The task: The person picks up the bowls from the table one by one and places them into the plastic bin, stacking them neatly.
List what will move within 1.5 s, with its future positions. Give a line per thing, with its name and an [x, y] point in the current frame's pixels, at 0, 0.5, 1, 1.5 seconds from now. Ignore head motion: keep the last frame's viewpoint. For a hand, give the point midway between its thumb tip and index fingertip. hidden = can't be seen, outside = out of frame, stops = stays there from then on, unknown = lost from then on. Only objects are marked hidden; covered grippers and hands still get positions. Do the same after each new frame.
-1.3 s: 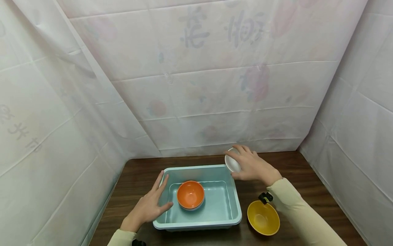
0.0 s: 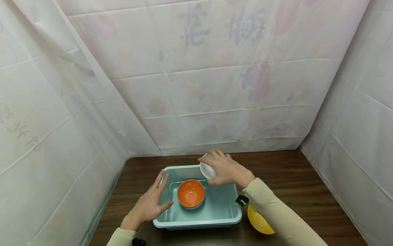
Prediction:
white bowl: [211, 167] [204, 172] [199, 177] [194, 182]
right hand: [198, 171] [191, 178] [185, 183] [180, 189]

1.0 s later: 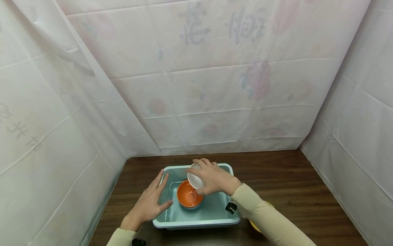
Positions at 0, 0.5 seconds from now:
right hand: [185, 183] [179, 189]

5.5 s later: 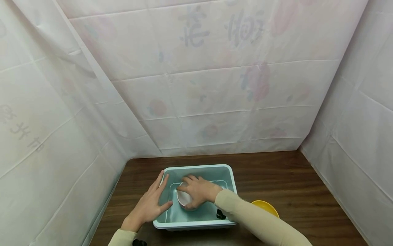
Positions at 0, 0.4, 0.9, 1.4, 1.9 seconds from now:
right hand: [174, 199] [176, 193] [184, 183] [202, 171] [221, 169]

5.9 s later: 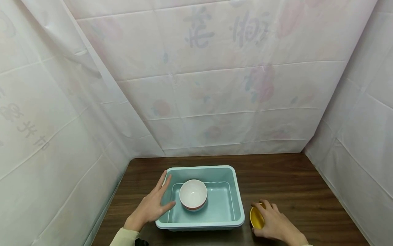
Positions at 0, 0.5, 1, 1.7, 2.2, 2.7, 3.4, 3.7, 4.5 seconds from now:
yellow bowl: [264, 219] [264, 215] [267, 205] [266, 192] [264, 188] [262, 185] [255, 182] [251, 179] [239, 175]
right hand: [248, 219] [248, 214] [252, 206] [250, 193] [248, 188] [246, 185] [239, 181] [235, 179] [223, 175]

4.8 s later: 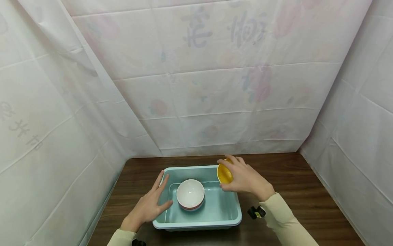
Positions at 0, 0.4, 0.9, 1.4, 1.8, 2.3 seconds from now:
yellow bowl: [230, 174] [219, 173] [210, 178] [203, 180] [198, 183] [195, 185]
right hand: [214, 174] [203, 175] [194, 180] [188, 184] [183, 188] [179, 190]

